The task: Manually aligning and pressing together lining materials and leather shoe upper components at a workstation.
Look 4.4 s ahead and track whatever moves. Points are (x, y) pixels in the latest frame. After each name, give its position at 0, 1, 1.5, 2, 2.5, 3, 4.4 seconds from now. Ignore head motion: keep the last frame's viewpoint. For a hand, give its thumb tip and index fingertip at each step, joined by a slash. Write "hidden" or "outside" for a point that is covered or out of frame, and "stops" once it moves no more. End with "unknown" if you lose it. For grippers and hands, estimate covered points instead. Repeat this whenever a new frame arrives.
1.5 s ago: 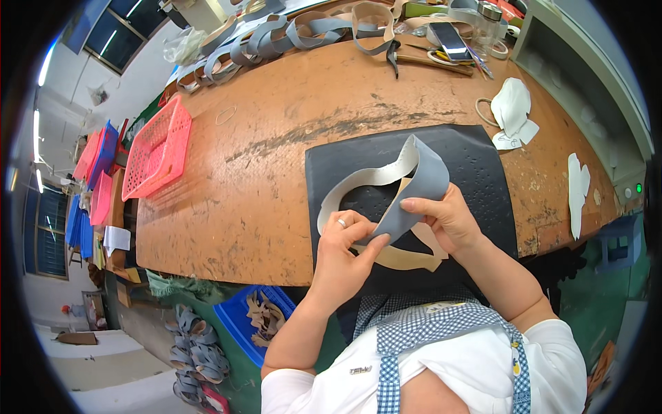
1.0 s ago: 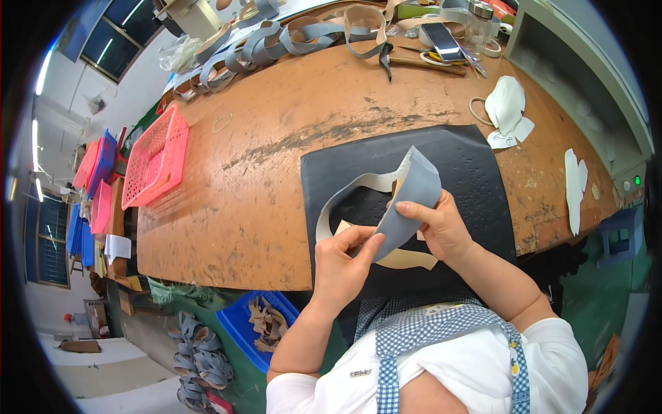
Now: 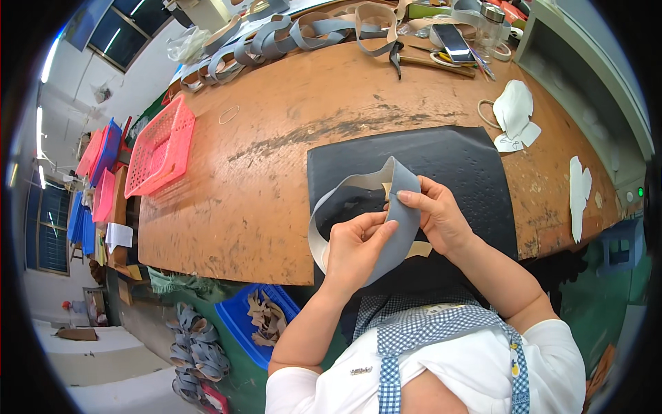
blue-gray leather shoe upper with beige lining: (395, 212) (328, 162) (353, 174) (337, 198) (339, 202) (340, 210) (337, 213)
left hand: (393, 224)/(392, 216) (337, 225)/(336, 215) (336, 211)/(332, 194) (330, 210)/(344, 190) (349, 229)/(344, 204) (326, 228)/(339, 215) (350, 238)/(345, 227)
right hand: (403, 192)/(397, 186) (366, 161)/(353, 129) (369, 212)/(373, 193) (374, 247)/(376, 230) (371, 242)/(375, 204) (370, 246)/(374, 208) (374, 254)/(385, 251)

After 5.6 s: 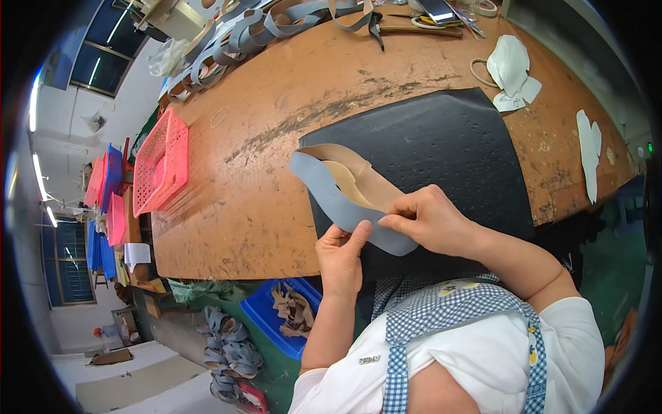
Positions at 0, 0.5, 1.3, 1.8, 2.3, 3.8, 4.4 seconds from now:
blue-gray leather shoe upper with beige lining: (348, 199) (351, 201) (351, 207) (351, 201) (331, 176) (390, 214) (390, 206)
left hand: (364, 223)/(361, 214) (355, 219)/(353, 216) (344, 218)/(342, 215) (357, 218)/(348, 205) (390, 206)/(392, 191) (396, 246)/(396, 226) (397, 244)/(405, 218)
right hand: (387, 227)/(393, 227) (386, 231)/(386, 226) (378, 232)/(373, 222) (368, 213)/(373, 216) (447, 211)/(438, 204) (421, 210)/(418, 198) (423, 206)/(428, 205)

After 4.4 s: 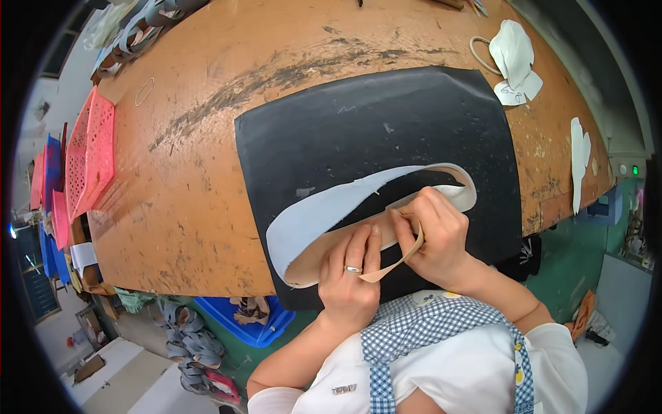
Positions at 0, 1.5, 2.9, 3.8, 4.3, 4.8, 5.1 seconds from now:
blue-gray leather shoe upper with beige lining: (357, 212) (360, 210) (383, 198) (389, 189) (389, 182) (384, 176) (348, 177)
left hand: (364, 258)/(377, 229) (384, 253)/(391, 215) (401, 238)/(422, 196) (426, 233)/(452, 191) (437, 228)/(458, 188) (452, 220)/(459, 178) (409, 219)/(413, 188)
right hand: (401, 215)/(408, 216) (427, 203)/(434, 202) (460, 194)/(470, 194) (474, 186)/(481, 188) (472, 184)/(480, 189) (464, 143)/(475, 125) (438, 143)/(439, 108)

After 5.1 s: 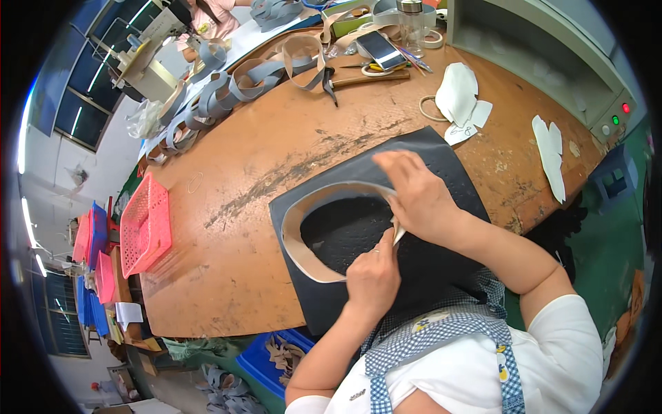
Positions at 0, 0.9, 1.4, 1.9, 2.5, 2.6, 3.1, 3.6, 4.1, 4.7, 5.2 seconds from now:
blue-gray leather shoe upper with beige lining: (339, 230) (330, 239) (338, 237) (344, 235) (343, 237) (344, 237) (370, 233) (432, 221) (420, 222) (414, 230) (416, 227)
left hand: (394, 253)/(389, 229) (363, 267)/(372, 273) (371, 270)/(378, 269) (370, 273)/(379, 274) (380, 273)/(384, 273) (379, 274)/(384, 274) (366, 281)/(369, 286) (411, 279)/(409, 265) (403, 265)/(407, 254) (394, 252)/(393, 258) (398, 259)/(388, 266)
right hand: (391, 194)/(384, 171) (381, 275)/(379, 268) (390, 275)/(387, 267) (398, 269)/(392, 262) (390, 278)/(391, 270) (395, 266)/(396, 261) (420, 237)/(417, 231) (437, 248)/(436, 240) (469, 216)/(463, 214) (429, 255)/(421, 245) (419, 272)/(409, 251)

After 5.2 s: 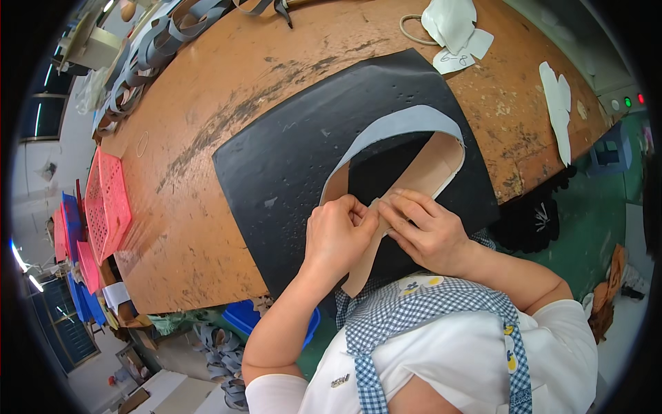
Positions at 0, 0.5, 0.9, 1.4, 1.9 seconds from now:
blue-gray leather shoe upper with beige lining: (395, 174) (387, 188) (381, 187) (379, 193) (376, 217)
left hand: (373, 213)/(361, 221) (359, 253)/(352, 252) (353, 246)/(347, 249) (352, 251)/(347, 254) (346, 269)/(339, 267)
right hand: (399, 231)/(386, 206) (389, 248)/(384, 214) (380, 256)/(377, 219) (380, 269)/(370, 233) (383, 279)/(366, 246)

